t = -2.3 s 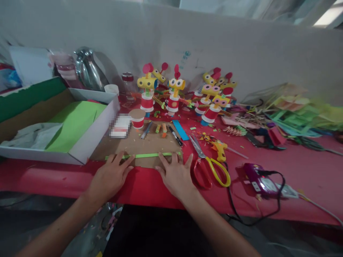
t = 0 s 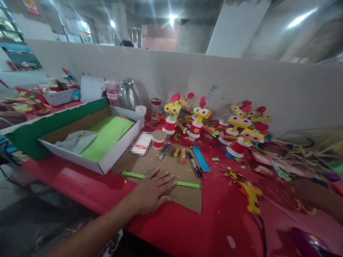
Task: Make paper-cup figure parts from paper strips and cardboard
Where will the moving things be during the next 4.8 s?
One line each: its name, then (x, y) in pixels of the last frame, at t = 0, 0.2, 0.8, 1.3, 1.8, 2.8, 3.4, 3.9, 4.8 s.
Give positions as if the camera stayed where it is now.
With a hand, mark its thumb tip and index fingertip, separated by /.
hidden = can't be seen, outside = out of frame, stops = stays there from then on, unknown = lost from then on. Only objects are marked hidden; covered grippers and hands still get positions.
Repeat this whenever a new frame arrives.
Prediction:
narrow folded green paper strip: (161, 181) (161, 180) (156, 182) stops
yellow hot glue gun: (251, 194) (251, 194) (252, 193) (260, 197) (252, 211) (211, 201) (215, 199) (223, 202) (219, 200)
left hand: (171, 200)/(178, 183) (170, 200)/(177, 185) (175, 180)/(177, 182) stops

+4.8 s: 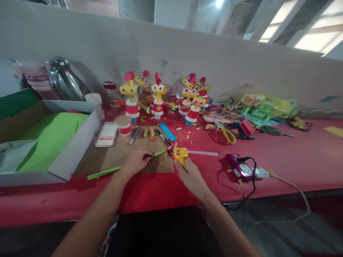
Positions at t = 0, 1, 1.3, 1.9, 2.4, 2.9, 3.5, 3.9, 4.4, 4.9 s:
narrow folded green paper strip: (129, 166) (129, 159) (106, 153) (111, 155) (131, 141) (154, 142) (139, 144) (133, 133) (148, 150) (147, 153)
yellow hot glue gun: (180, 154) (201, 150) (201, 150) (201, 150) (201, 150) (201, 150) (201, 150) (201, 150) (195, 148) (199, 143)
left hand: (150, 157)/(154, 157) (144, 151)/(150, 150) (130, 150)/(138, 147) (133, 161)/(141, 161) (150, 171)/(157, 171) (151, 168)/(151, 172) (121, 161)/(119, 166) (109, 153)/(113, 152) (133, 159)/(139, 155) (131, 162)/(136, 158)
right hand: (176, 160)/(178, 163) (156, 146)/(157, 146) (192, 141)/(191, 142) (165, 168)/(161, 172) (154, 175)/(153, 179) (149, 176)/(149, 172) (178, 132)/(174, 138) (169, 138)/(167, 138) (200, 156)/(200, 148) (197, 150)/(198, 149)

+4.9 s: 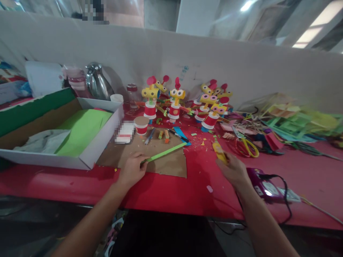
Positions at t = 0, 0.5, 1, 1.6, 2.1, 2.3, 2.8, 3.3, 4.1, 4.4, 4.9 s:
yellow hot glue gun: (218, 150) (176, 163) (168, 160) (174, 156) (178, 152) (182, 150) (206, 154) (185, 157) (193, 147) (198, 144) (199, 142)
right hand: (213, 158)/(214, 157) (172, 168)/(172, 173) (166, 165)/(168, 173) (171, 161)/(173, 169) (175, 157)/(179, 165) (177, 155)/(180, 163) (205, 157)/(202, 161) (182, 159)/(180, 170) (189, 149)/(190, 158) (193, 145)/(195, 154) (194, 145)/(196, 152)

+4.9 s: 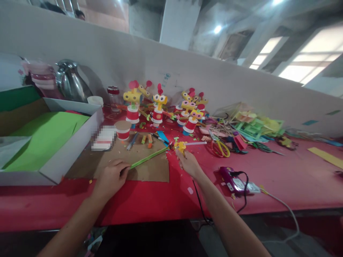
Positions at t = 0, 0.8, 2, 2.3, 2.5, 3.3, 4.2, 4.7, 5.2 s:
narrow folded green paper strip: (145, 159) (145, 159) (154, 165) (152, 145) (173, 135) (152, 144) (155, 145) (160, 143) (160, 143)
yellow hot glue gun: (180, 146) hidden (197, 159) stops
left hand: (128, 167)/(131, 167) (129, 169)/(131, 169) (126, 181)/(131, 181) (120, 159)/(124, 158) (146, 145)/(152, 141) (151, 142)/(152, 150) (133, 145)/(131, 150) (105, 184)/(106, 164) (104, 186)/(110, 167)

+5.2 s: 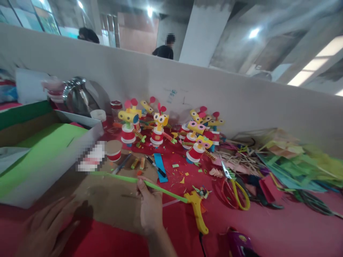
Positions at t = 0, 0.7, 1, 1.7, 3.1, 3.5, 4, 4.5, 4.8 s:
narrow folded green paper strip: (140, 181) (105, 207) (79, 201) (102, 218) (122, 184) stops
wide green paper strip: hidden hidden hidden hidden hidden hidden (102, 212) outside (90, 214)
left hand: (70, 221)/(79, 201) (98, 207)/(101, 206) (72, 204)/(77, 203) (62, 207)/(65, 205) (6, 199)/(14, 190) outside outside outside/(72, 251) (54, 238)/(70, 231)
right hand: (139, 181)/(139, 178) (112, 207)/(116, 205) (155, 204)/(159, 200) (114, 220)/(107, 230) (118, 217)/(111, 214) (115, 233)/(106, 229) (90, 237)/(90, 237) unknown

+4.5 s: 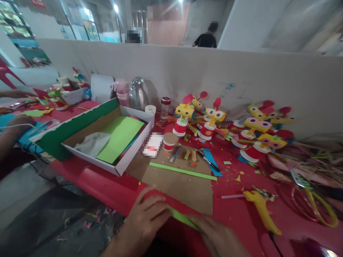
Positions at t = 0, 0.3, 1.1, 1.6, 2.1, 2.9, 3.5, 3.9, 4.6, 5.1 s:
wide green paper strip: (181, 217) (174, 189) (175, 191) (175, 189) (174, 190) (175, 189) (173, 186) stops
left hand: (167, 214)/(176, 211) (158, 199)/(168, 197) (162, 192)/(165, 193) (167, 190)/(168, 192) (167, 182)/(170, 182) (177, 203)/(179, 201) (177, 193)/(177, 193) (177, 190)/(175, 189) stops

